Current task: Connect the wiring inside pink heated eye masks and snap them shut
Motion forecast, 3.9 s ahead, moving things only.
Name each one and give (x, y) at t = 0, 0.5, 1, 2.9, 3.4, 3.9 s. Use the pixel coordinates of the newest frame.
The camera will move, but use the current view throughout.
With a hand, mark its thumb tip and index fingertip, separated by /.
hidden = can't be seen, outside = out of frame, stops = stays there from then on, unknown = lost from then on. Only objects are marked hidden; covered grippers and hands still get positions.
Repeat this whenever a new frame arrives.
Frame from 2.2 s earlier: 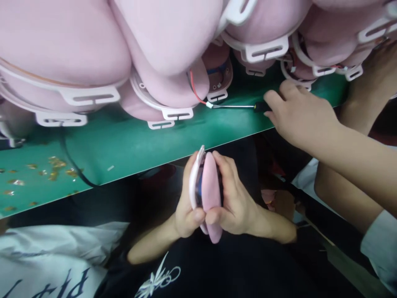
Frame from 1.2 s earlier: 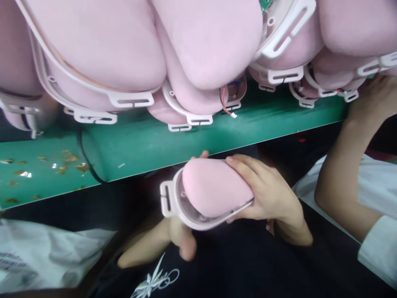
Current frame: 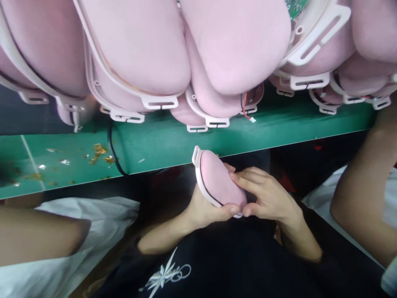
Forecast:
pink heated eye mask: (219, 183) (219, 224) (227, 194) (215, 166) (223, 153) (218, 152)
right hand: (244, 222)/(227, 175) (239, 230)/(214, 206) (252, 218)/(240, 179) (231, 180)/(232, 158) (228, 164)/(228, 147) (226, 161)/(228, 149)

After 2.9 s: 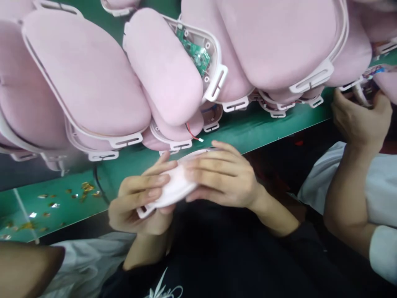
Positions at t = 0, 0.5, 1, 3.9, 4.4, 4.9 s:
pink heated eye mask: (177, 182) (189, 168) (185, 168) hidden hidden hidden
pink heated eye mask: hidden hidden hidden outside (199, 219) (172, 205)
left hand: (169, 198)/(167, 191) (191, 177)/(188, 166) (185, 179)/(181, 166) outside (161, 247)/(197, 209) (163, 234)/(139, 171)
right hand: (188, 192)/(186, 173) (195, 177)/(189, 163) (194, 175)/(191, 165) (228, 128)/(230, 119) (229, 220)/(225, 174) (193, 238)/(182, 182)

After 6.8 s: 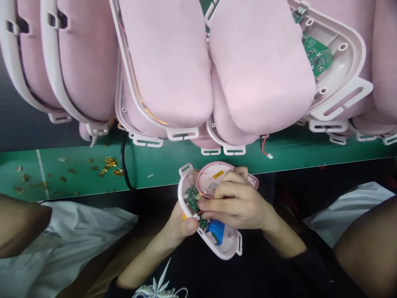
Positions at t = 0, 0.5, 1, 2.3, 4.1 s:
left hand: (194, 224)/(212, 179) (196, 228)/(212, 180) (203, 232)/(212, 173) (203, 235)/(213, 173) (187, 226)/(201, 174)
right hand: (201, 214)/(200, 210) (205, 196)/(207, 200) (206, 194)/(211, 205) (204, 198)/(204, 202) (207, 199)/(205, 192)

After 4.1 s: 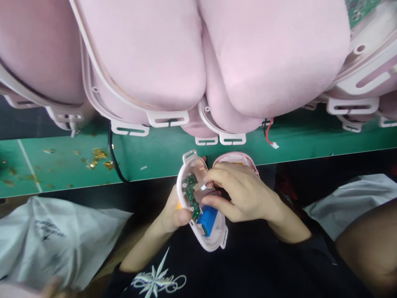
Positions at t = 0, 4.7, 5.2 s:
pink heated eye mask: (205, 200) (222, 227) (221, 218)
left hand: (181, 221)/(197, 166) (212, 204)/(228, 207) unknown
right hand: (202, 193)/(200, 186) (229, 180)/(220, 183) (266, 191)/(288, 181)

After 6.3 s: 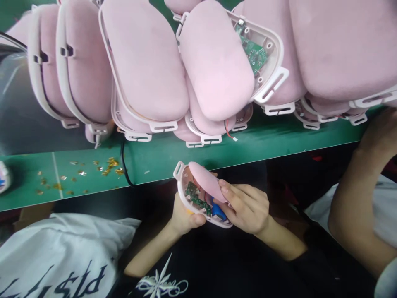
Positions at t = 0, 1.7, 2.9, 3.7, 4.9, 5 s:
pink heated eye mask: (206, 194) (204, 225) (229, 171) (244, 180) (241, 181) (241, 184)
left hand: (199, 230)/(206, 172) (180, 257)/(220, 211) (220, 188)/(213, 162) (217, 180)/(217, 165) (240, 189)/(245, 181) (241, 189)/(246, 183)
right hand: (220, 196)/(222, 183) (221, 211)/(202, 205) (259, 178)/(254, 163) (260, 194)/(267, 172) (242, 189)/(243, 175) (243, 189)/(243, 176)

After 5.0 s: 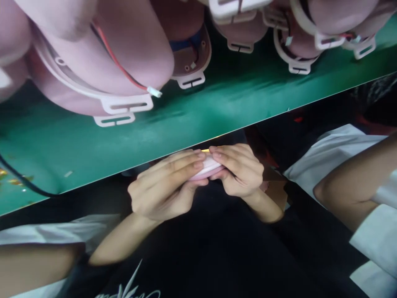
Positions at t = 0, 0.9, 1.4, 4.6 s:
pink heated eye mask: (206, 166) (225, 159) (235, 148) hidden
left hand: (209, 172)/(211, 166) (219, 169)/(225, 158) (226, 153)/(231, 147) unknown
right hand: (210, 172)/(207, 156) (228, 174)/(232, 161) (237, 152)/(241, 144) (216, 215)/(211, 146)

